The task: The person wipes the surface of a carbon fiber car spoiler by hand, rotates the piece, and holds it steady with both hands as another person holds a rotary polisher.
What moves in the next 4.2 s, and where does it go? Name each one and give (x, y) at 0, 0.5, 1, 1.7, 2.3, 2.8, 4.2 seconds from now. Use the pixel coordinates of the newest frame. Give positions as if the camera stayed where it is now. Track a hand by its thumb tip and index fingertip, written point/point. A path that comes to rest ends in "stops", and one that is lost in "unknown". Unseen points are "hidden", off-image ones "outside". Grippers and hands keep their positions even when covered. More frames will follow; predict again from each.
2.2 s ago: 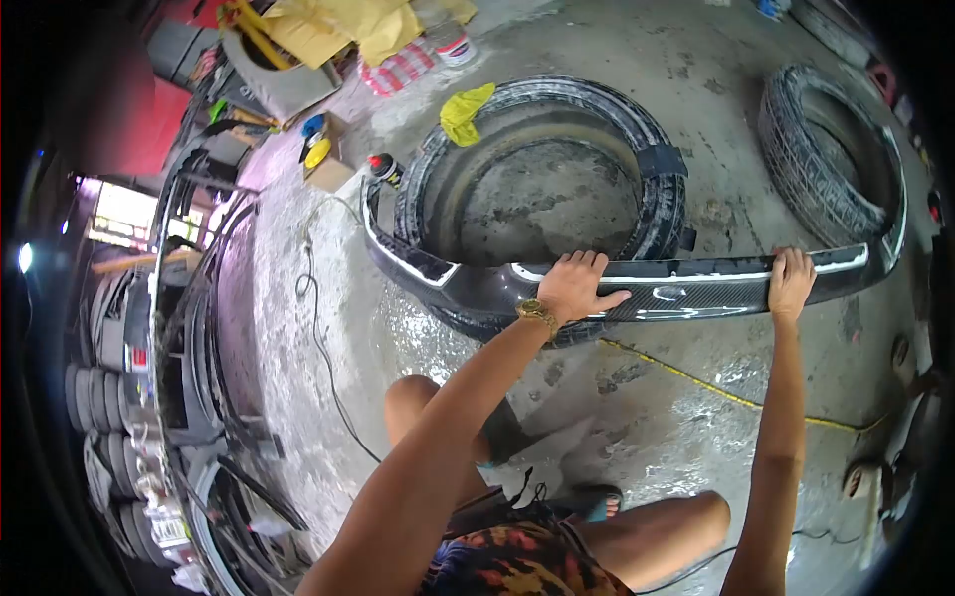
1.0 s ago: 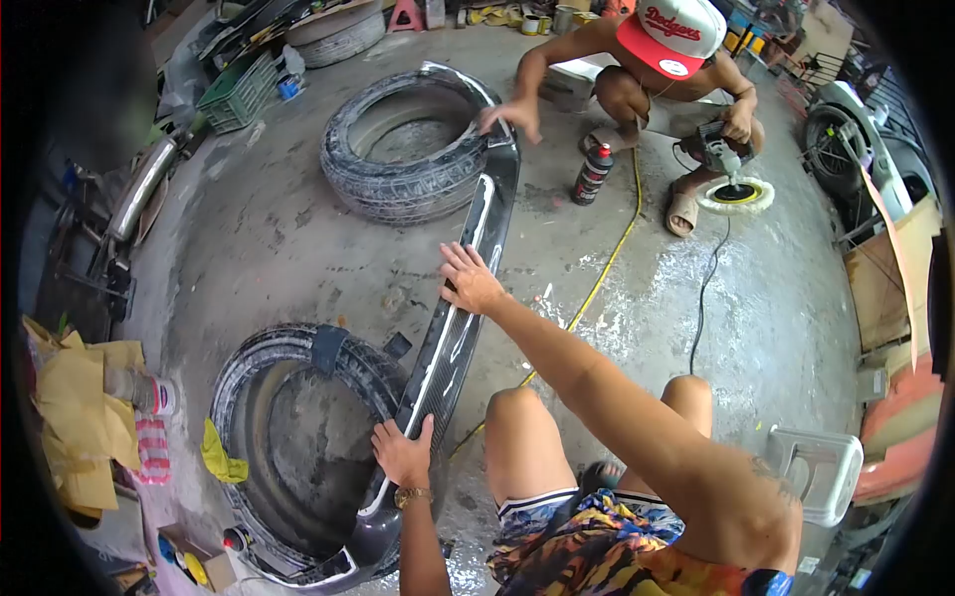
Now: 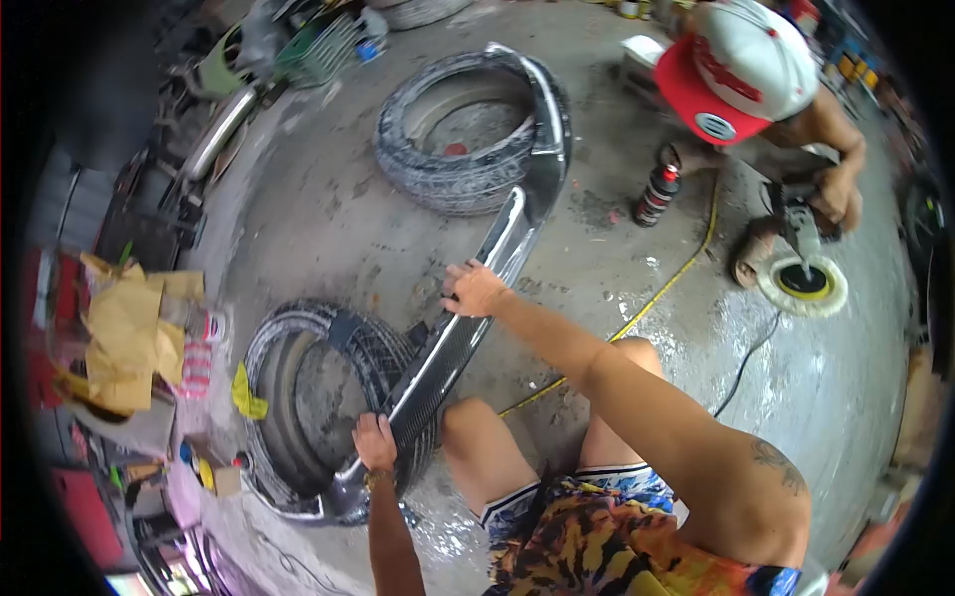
carbon fiber car spoiler: (442, 358) (444, 356) (439, 362) (445, 363) (457, 344) (448, 352) (464, 325)
left hand: (383, 412)/(377, 415) (378, 412)/(375, 417) (379, 415)/(376, 421) (379, 414)/(374, 420) (379, 415)/(374, 420) (377, 414)/(373, 416) (389, 387)/(381, 392)
right hand: (443, 299)/(451, 285) (446, 297)/(462, 291) (449, 300)/(468, 294) (449, 298)/(465, 291) (505, 252)/(502, 253) (503, 255)/(496, 257) (501, 267)/(500, 258)

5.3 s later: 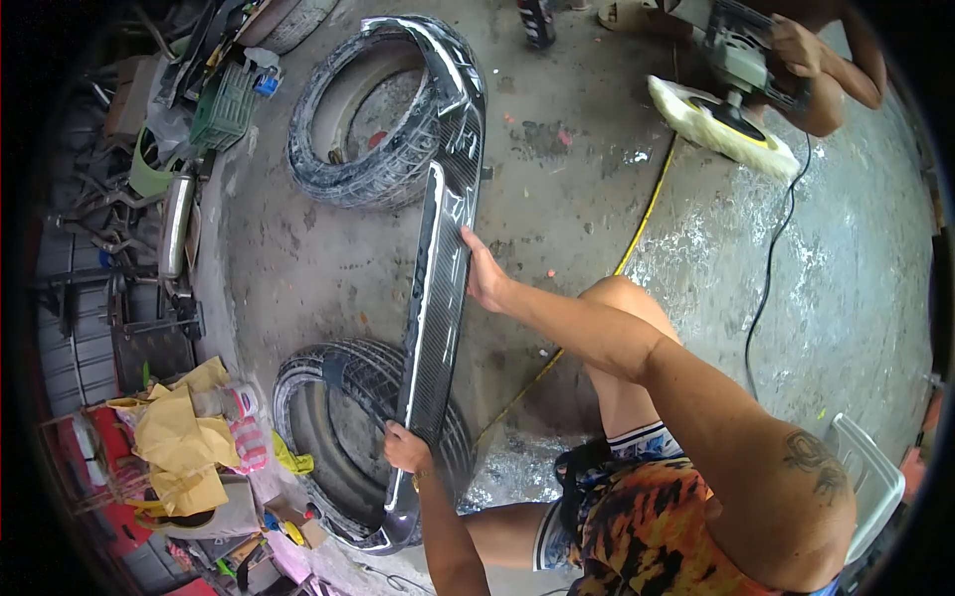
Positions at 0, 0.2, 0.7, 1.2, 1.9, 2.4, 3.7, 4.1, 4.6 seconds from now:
carbon fiber car spoiler: (434, 320) (435, 321) (430, 356) (426, 355) (429, 350) (430, 349) (429, 350) (432, 334) (429, 357)

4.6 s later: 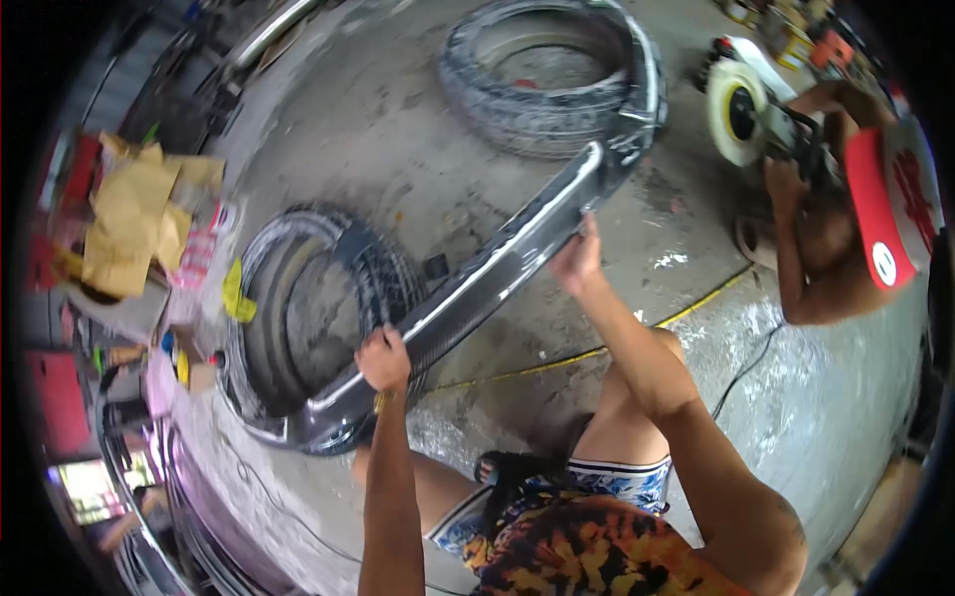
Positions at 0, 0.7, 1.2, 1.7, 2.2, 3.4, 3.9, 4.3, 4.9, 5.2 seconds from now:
carbon fiber car spoiler: (475, 292) (448, 315) (485, 286) (486, 284) (483, 285) (482, 285) (483, 284) (481, 281) (493, 278) (492, 279)
right hand: (586, 206)/(550, 204) (582, 205)/(550, 207) (573, 204)/(550, 203) (556, 213)/(549, 209) (551, 215)/(551, 209) (551, 215)/(550, 209) (551, 215)/(551, 209) (550, 215)/(549, 208) (569, 210)/(552, 208) (566, 211)/(550, 209)

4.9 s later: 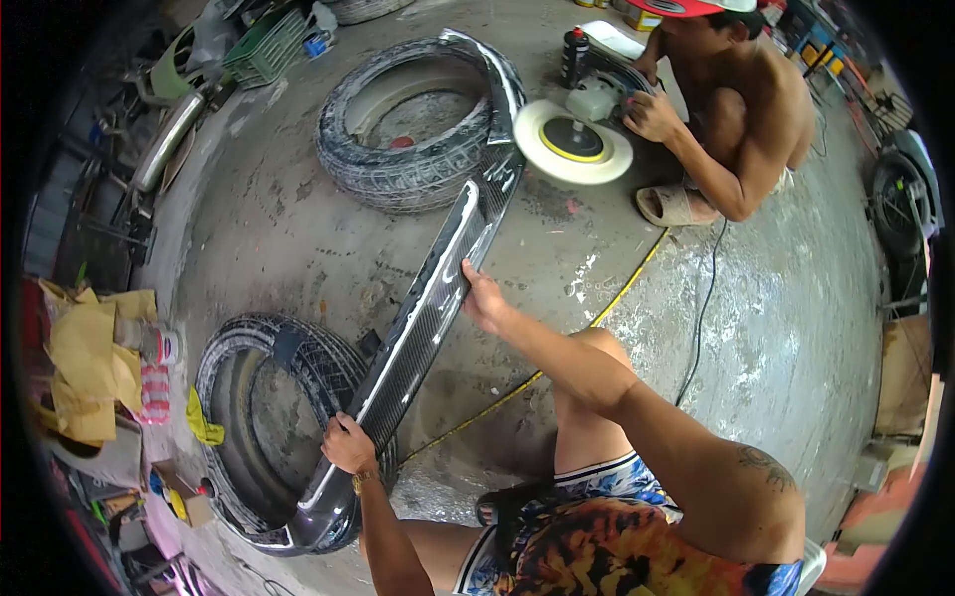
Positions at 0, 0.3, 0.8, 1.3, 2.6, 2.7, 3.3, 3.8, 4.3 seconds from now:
right hand: (463, 253)/(449, 256) (461, 255)/(448, 258) (464, 249)/(452, 257) (482, 241)/(458, 251) stops

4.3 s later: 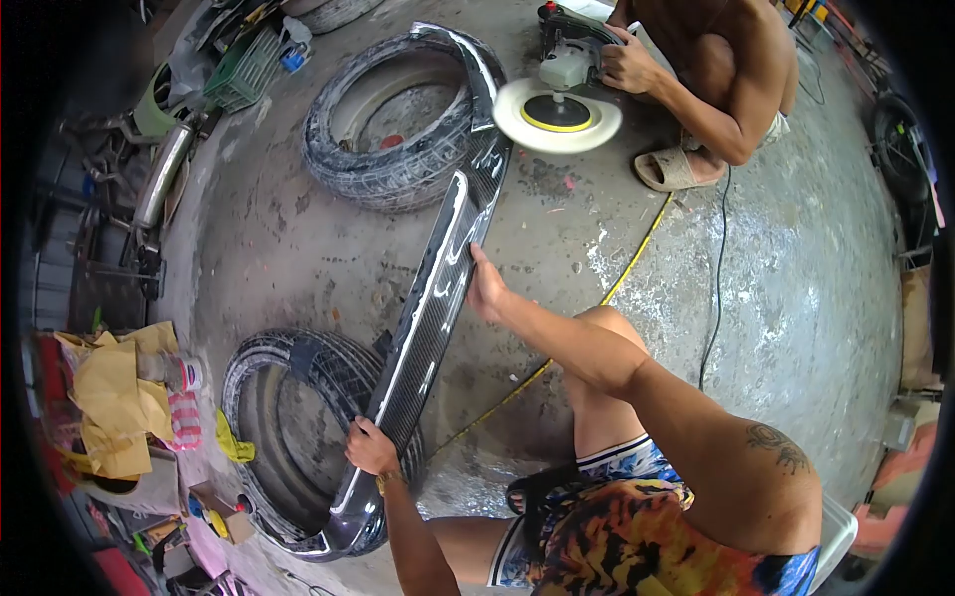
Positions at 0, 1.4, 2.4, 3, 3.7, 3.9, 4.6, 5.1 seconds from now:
carbon fiber car spoiler: (424, 332) (422, 337) (406, 376) (404, 380) (407, 377) (411, 372) (414, 349) (415, 349)

